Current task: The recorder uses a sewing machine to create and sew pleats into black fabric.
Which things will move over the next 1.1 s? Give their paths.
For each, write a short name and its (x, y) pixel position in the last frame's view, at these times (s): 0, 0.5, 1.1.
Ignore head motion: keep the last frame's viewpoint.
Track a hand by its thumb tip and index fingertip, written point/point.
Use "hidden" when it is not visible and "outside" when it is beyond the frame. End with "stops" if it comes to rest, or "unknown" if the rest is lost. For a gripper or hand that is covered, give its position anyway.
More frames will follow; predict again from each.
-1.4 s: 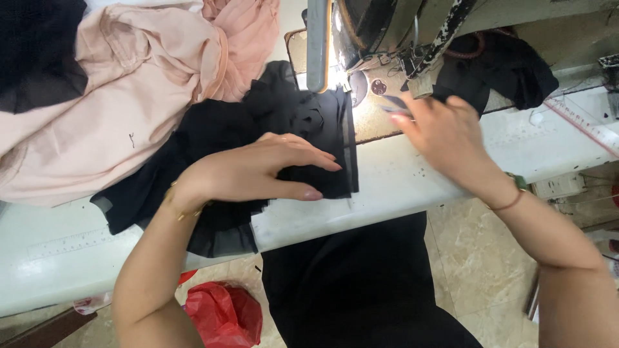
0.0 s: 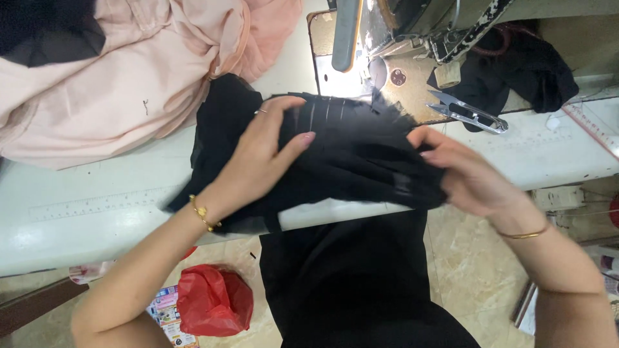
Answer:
black pleated sheer fabric: (314, 155) (326, 144) (321, 146)
left hand: (309, 139)/(300, 110) (289, 156)/(300, 110) (306, 162)/(314, 115)
right hand: (425, 153)/(415, 148) (427, 95)/(442, 80) (418, 197)/(408, 185)

